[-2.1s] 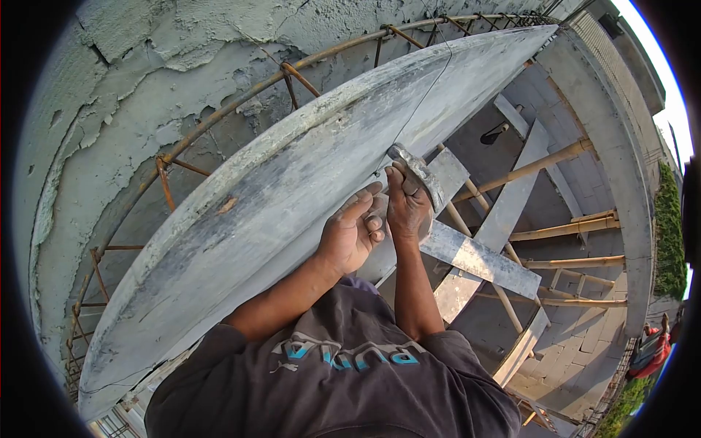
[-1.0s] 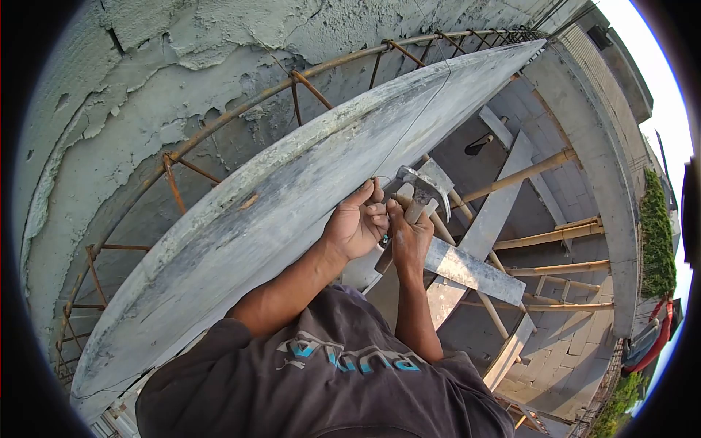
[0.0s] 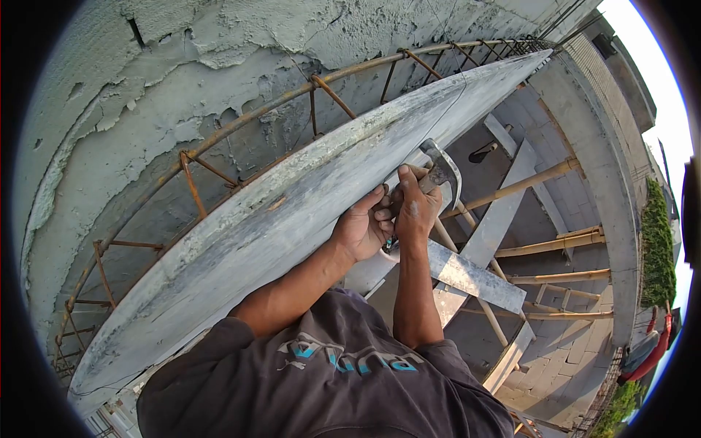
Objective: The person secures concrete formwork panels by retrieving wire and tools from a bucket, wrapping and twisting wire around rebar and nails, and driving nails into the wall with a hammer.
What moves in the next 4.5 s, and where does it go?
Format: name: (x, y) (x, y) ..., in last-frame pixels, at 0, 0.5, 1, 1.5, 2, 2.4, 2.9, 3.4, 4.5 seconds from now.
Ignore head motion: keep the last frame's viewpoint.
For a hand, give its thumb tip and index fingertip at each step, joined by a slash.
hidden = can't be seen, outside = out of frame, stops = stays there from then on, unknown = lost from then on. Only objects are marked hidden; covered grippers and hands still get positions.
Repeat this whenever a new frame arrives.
claw hammer with wooden handle: (435, 177) (417, 192) (421, 188) (410, 200) (412, 199) (423, 191) (420, 191) (413, 204) (397, 199)
left hand: (379, 187)/(382, 192) (379, 187)/(386, 189) (380, 186)/(385, 191) (377, 189)/(384, 191) (382, 187)/(386, 188) (379, 187)/(381, 191) (382, 196)/(386, 191) (394, 198)/(400, 189) (383, 189)/(386, 178)
right hand: (404, 168)/(401, 169) (391, 181)/(394, 176) (390, 174)/(392, 179) (388, 185)/(394, 181) (394, 184)/(396, 184) (402, 176)/(401, 175) (398, 178)/(401, 175) (392, 187)/(397, 180) (382, 186)/(393, 181)

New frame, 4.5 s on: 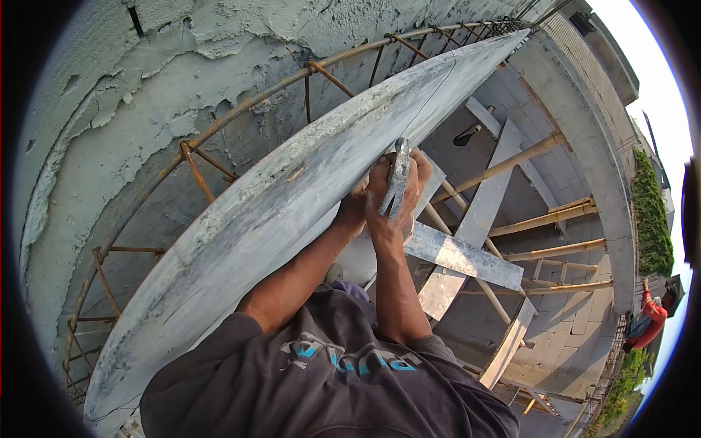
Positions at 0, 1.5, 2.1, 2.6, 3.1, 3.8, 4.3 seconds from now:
claw hammer with wooden handle: (395, 178) (403, 202) (416, 174) (408, 185) (396, 190) (388, 198) (405, 218)
left hand: (378, 172)/(380, 162) (381, 182)/(389, 178) (379, 175)/(384, 178) (381, 169)/(387, 180) (354, 200)/(358, 211) (346, 211)/(351, 216) (363, 188)/(372, 187)
right hand: (379, 167)/(389, 161) (388, 188)/(392, 179) (400, 163)/(400, 156) (390, 173)/(396, 166) (378, 175)/(380, 186) (371, 184)/(366, 187) (392, 212)/(388, 217)

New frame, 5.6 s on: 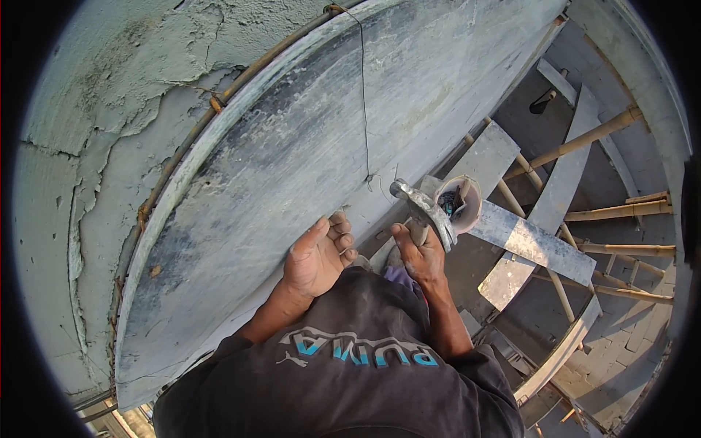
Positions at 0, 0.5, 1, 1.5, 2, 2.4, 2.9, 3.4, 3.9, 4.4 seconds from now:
claw hammer with wooden handle: (422, 217) (432, 224) (433, 252) (433, 240) (481, 191) (502, 157) (492, 160) (504, 165) (481, 295) hidden
left hand: (319, 219)/(340, 218) (320, 218)/(345, 212) (317, 241)/(341, 214) (388, 304)/(387, 231) (543, 123)/outside (504, 110)/outside (505, 78)/(458, 43) (556, 140)/(543, 114) (464, 192)/(457, 196) (452, 209)/(443, 209)
right hand: (395, 231)/(401, 234) (403, 234)/(406, 243) (411, 263)/(413, 274) (412, 252)/(413, 263) (466, 195)/(463, 202) (494, 155)/(493, 169) (485, 163)/(484, 173) (498, 167)/(498, 177) (476, 287)/(472, 294) (417, 307)/(414, 310)

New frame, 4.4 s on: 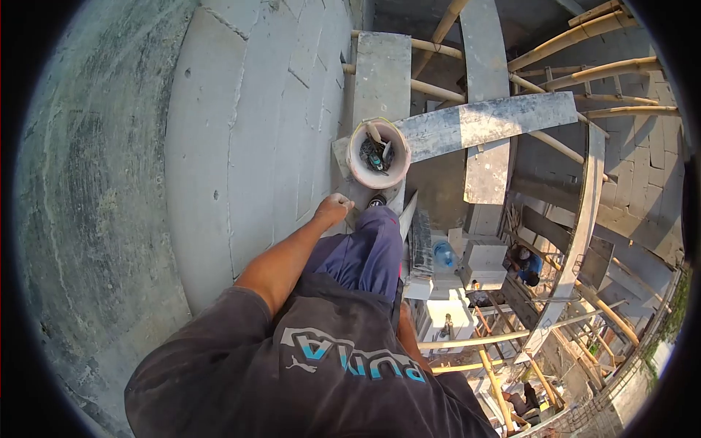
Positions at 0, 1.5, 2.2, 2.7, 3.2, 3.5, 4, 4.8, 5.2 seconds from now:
claw hammer with wooden handle: hidden (406, 239) (411, 231) (415, 225) (429, 196) (427, 166) hidden hidden hidden
pale pink tool bucket with yellow handle: (378, 153) (380, 149) (382, 139) (383, 132) (390, 74) (388, 62) stops
left hand: (353, 204)/(348, 207) (370, 135)/(360, 129) unknown
right hand: (396, 298)/(396, 300) (393, 260)/(393, 267) unknown

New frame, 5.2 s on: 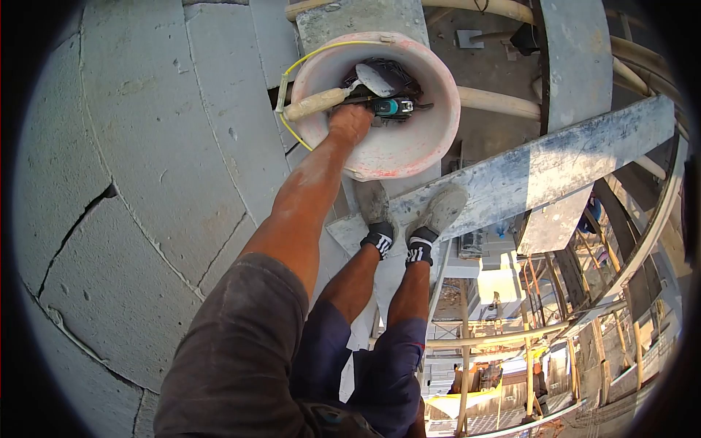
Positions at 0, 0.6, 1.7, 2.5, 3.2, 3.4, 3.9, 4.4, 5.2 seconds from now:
claw hammer with wooden handle: hidden hidden (390, 268) (396, 190) (398, 140) stops
steel pincers: hidden hidden hidden hidden (378, 141) (389, 161) hidden hidden hidden
bunch of steel nails: hidden (328, 206) (105, 1) (102, 37) (112, 62) (104, 64) hidden hidden hidden
left hand: (367, 118)/(362, 119) (337, 223)/(329, 196) unknown
right hand: (408, 396)/(400, 399) (420, 377)/(415, 381) (371, 323)/(389, 306) (370, 142)/(375, 133) (388, 132)/(383, 135) (365, 198)/(359, 204) unknown

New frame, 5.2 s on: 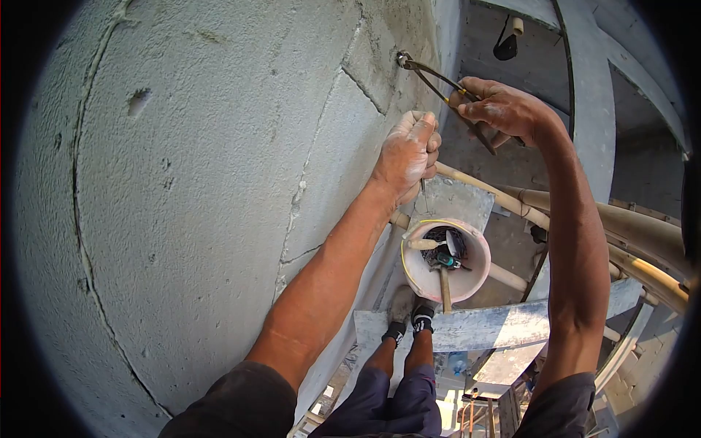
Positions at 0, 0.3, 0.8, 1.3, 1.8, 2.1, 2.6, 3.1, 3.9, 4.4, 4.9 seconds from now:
steel pincers: (437, 83) (436, 76) (398, 131) (453, 282) hidden hidden hidden hidden hidden hidden hidden
single steel nail: (399, 58) (399, 59) hidden hidden hidden (418, 371) outside hidden hidden hidden hidden
left hand: (432, 114)/(435, 127) (430, 118)/(431, 131) (432, 141)/(430, 153) (416, 292)/(413, 295) (414, 341)/(412, 340) (415, 381)/(409, 376) outside unknown
right hand: (462, 112)/(459, 103) (464, 99)/(467, 98) (408, 176)/(407, 186) (444, 298)/(447, 286) (450, 310)/(440, 310) (426, 351)/(426, 344) outside/(455, 435) unknown

